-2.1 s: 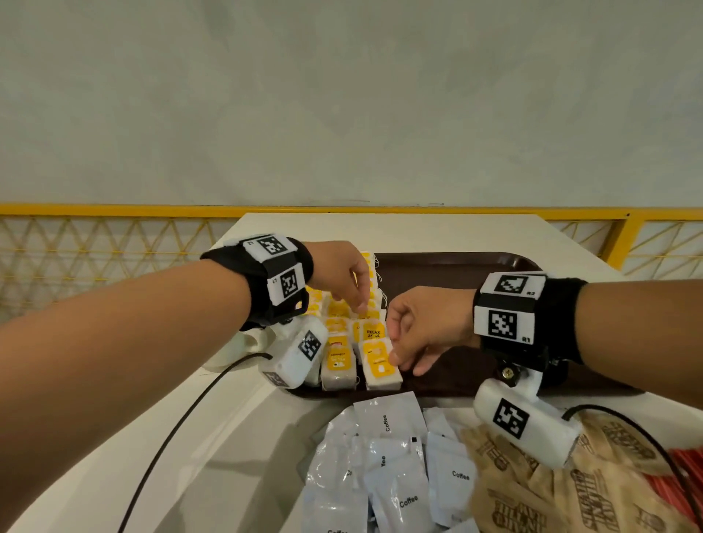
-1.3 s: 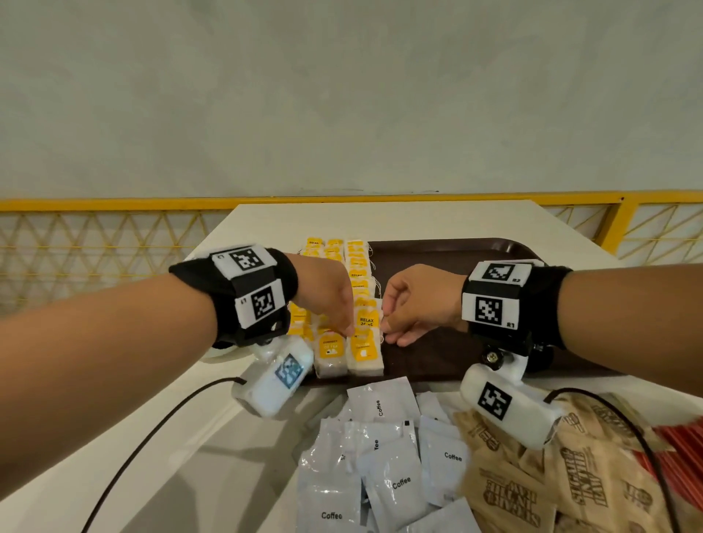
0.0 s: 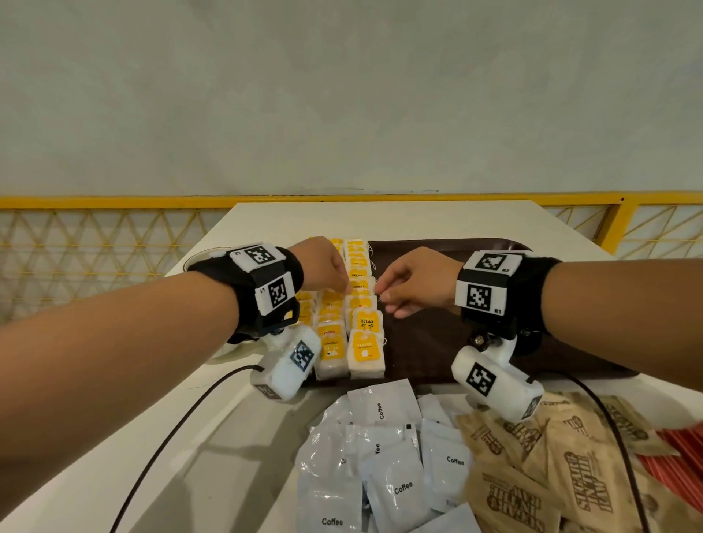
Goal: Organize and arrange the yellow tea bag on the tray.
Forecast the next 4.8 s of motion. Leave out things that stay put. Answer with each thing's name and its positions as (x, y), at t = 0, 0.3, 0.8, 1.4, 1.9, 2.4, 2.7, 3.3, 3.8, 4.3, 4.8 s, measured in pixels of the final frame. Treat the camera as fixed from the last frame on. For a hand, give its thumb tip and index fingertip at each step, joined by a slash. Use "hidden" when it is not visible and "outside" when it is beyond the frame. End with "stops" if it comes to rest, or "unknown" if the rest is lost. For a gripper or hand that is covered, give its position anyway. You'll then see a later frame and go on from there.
left hand: (352, 287)/(348, 288) (352, 290)/(349, 292) (349, 327)/(348, 317) (350, 320)/(353, 313) (351, 313)/(352, 307) (349, 293)/(346, 292) (349, 294)/(345, 292) (356, 293)/(347, 295) (353, 302)/(345, 299) (362, 297)/(344, 306) (359, 319)/(353, 316)
right hand: (384, 297)/(377, 295) (380, 306)/(373, 305) (378, 298)/(369, 292) (357, 304)/(360, 282) (367, 305)/(359, 274) (382, 306)/(377, 290) (374, 294)/(370, 289) (387, 294)/(381, 289) (376, 331)/(375, 306) (371, 314)/(375, 306) (379, 351)/(378, 323)

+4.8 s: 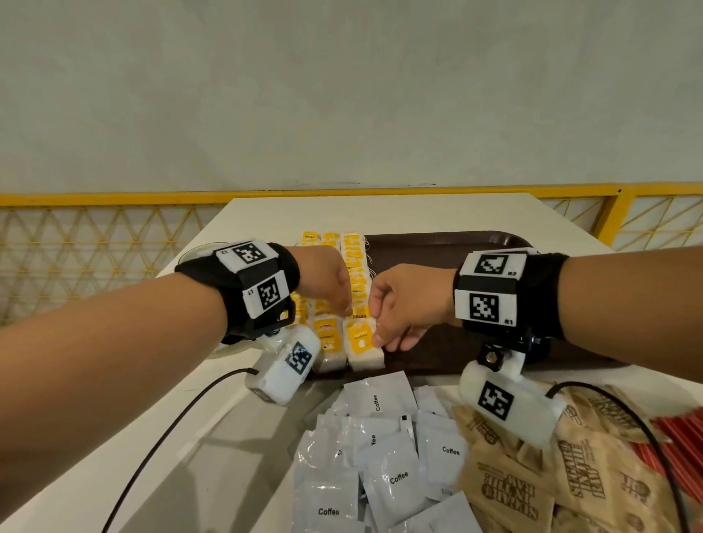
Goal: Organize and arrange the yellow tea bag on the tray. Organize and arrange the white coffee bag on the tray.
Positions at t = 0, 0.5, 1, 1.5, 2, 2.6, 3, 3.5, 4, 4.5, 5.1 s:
bunch of white coffee bags: (378, 446) (378, 446) (378, 446) (378, 446) (378, 446) (378, 446) (378, 446) (378, 446) (378, 446) (378, 446) (356, 408)
left hand: (355, 313)/(349, 309) (359, 324)/(333, 325) (354, 325)/(344, 324) (351, 312)/(338, 314) (350, 323)/(341, 322) (346, 300)/(343, 299) (342, 281)/(334, 284) (339, 271)/(337, 272) (322, 253)/(313, 256) (362, 422)/(364, 388) outside/(341, 415)
right hand: (375, 344)/(373, 317) (373, 344)/(377, 331) (369, 347)/(379, 328) (373, 315)/(373, 312) (369, 329)/(374, 315) (377, 304)/(366, 301) (384, 294)/(374, 291) (374, 288)/(367, 279) (373, 279)/(363, 267) outside/(341, 419) (378, 522)/(339, 406)

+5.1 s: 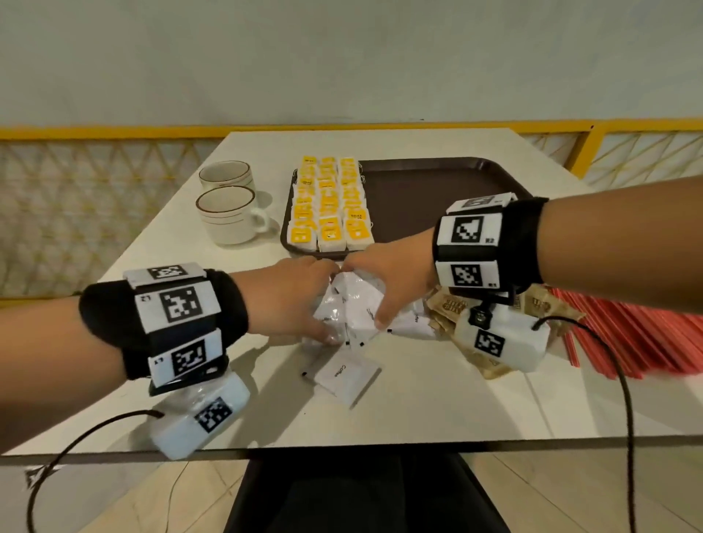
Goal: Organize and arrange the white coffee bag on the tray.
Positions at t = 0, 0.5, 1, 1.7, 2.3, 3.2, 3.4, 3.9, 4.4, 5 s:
bunch of white coffee bags: (351, 304) (342, 268) (380, 211) (399, 114) (408, 92) (415, 130) (420, 127) (429, 121) (414, 138) (411, 145)
left hand: (343, 342)/(345, 275) (338, 286)/(329, 268) (372, 119)/(373, 116) (428, 36)/(442, 44) (434, 6)/(449, 21) (436, 101)/(448, 88) (432, 99)/(444, 84) (423, 90)/(430, 79) (418, 96)/(423, 87) (428, 114)/(398, 81)
right hand: (371, 332)/(342, 273) (359, 265)/(335, 238) (395, 220)/(390, 199) (414, 78)/(412, 42) (429, 46)/(433, 29) (426, 102)/(425, 53) (432, 105)/(426, 72) (438, 87)/(444, 48) (425, 103)/(416, 79) (429, 122)/(409, 92)

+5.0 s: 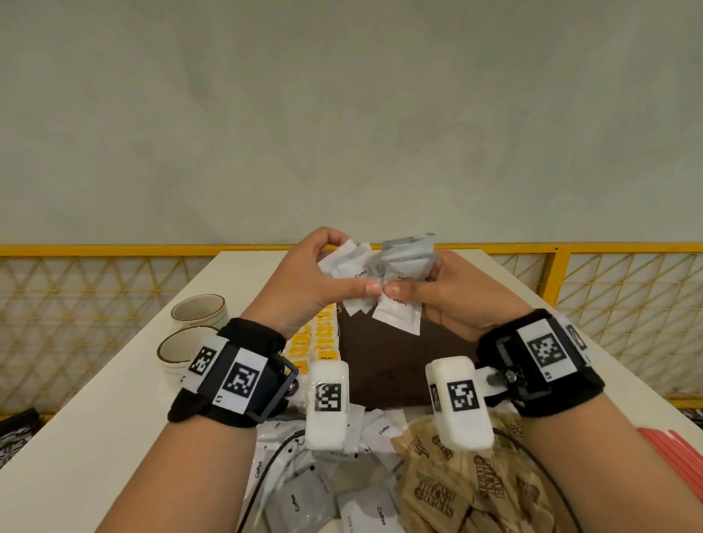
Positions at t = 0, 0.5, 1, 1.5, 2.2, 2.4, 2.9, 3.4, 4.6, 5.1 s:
bunch of white coffee bags: (386, 277) (392, 254) (398, 250) (393, 261) (418, 241) (394, 254) (397, 261) (379, 276) (383, 277) (396, 267)
left hand: (384, 287)/(357, 252) (355, 242)/(360, 237) (345, 240)/(351, 241) (360, 261)/(356, 265) (324, 244)/(333, 225) (337, 230)/(351, 229) (338, 236)/(340, 243) (357, 259)/(352, 254) (363, 260)/(380, 264) (380, 283)/(372, 275)
right hand: (386, 292)/(367, 265) (391, 265)/(379, 238) (398, 260)/(385, 236) (381, 272)/(376, 254) (409, 250)/(395, 226) (391, 266)/(372, 244) (386, 272)/(372, 257) (373, 295)/(357, 275) (379, 279)/(367, 265) (397, 259)/(390, 244)

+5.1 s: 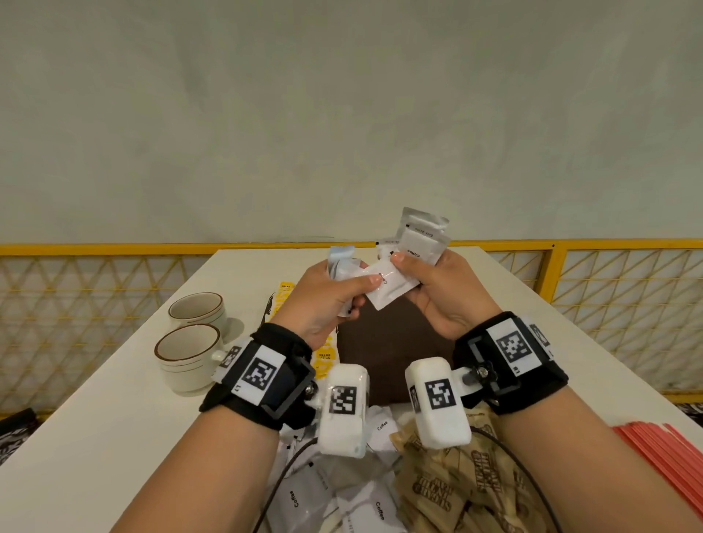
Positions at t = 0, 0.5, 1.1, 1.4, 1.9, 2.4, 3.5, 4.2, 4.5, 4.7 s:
bunch of white coffee bags: (393, 264) (371, 284) (365, 258) (388, 252) (308, 250) (305, 258) (312, 251) (299, 253) (351, 268) (361, 309)
left hand: (377, 280)/(369, 272) (364, 288)/(354, 278) (324, 228)/(328, 236) (335, 235)/(332, 234) (320, 244)/(314, 234) (319, 252)/(315, 240) (339, 249)/(324, 232) (316, 244)/(306, 235) (335, 235)/(352, 243) (360, 263)/(375, 290)
right hand: (394, 255)/(387, 241) (381, 297)/(371, 284) (372, 263)/(357, 251) (380, 264)/(369, 256) (392, 267)/(383, 260) (386, 263)/(377, 252) (380, 280)/(372, 266) (376, 271)/(371, 258) (378, 268)/(378, 254) (375, 315)/(368, 303)

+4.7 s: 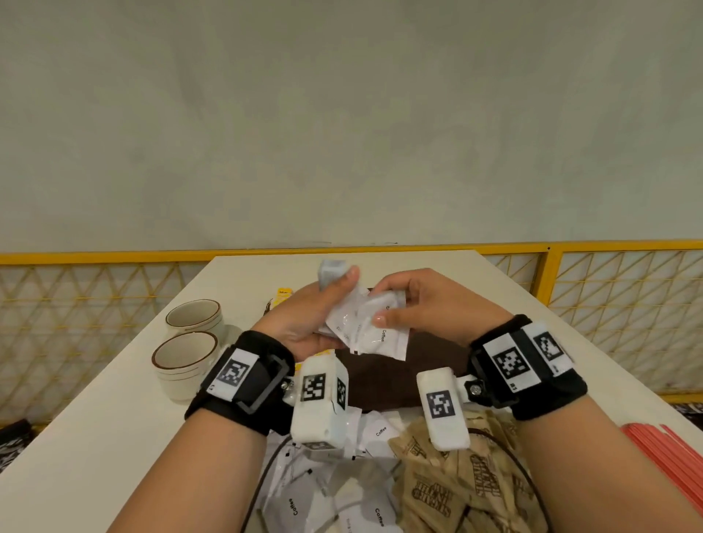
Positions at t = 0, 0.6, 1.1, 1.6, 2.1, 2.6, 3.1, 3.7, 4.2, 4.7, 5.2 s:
bunch of white coffee bags: (358, 314) (365, 297) (368, 328) (362, 316) (362, 302) (365, 310) (364, 308) (364, 305) (365, 305) (367, 293) (367, 298)
left hand: (357, 269)/(373, 295) (364, 285)/(372, 286) (389, 320)/(392, 310) (377, 287)/(389, 303) (385, 302)/(392, 294) (362, 261)/(396, 293) (383, 281)/(400, 290) (346, 252)/(391, 283) (344, 248)/(392, 280) (396, 304)/(405, 285) (395, 315)/(399, 292)
right hand: (373, 320)/(365, 309) (380, 298)/(394, 264) (369, 344)/(365, 303) (365, 319)/(360, 258) (364, 322)/(366, 243) (349, 353)/(345, 280) (344, 352)/(348, 258) (345, 346)/(346, 270) (342, 345)/(343, 274) (352, 347)/(345, 253) (390, 294)/(378, 276)

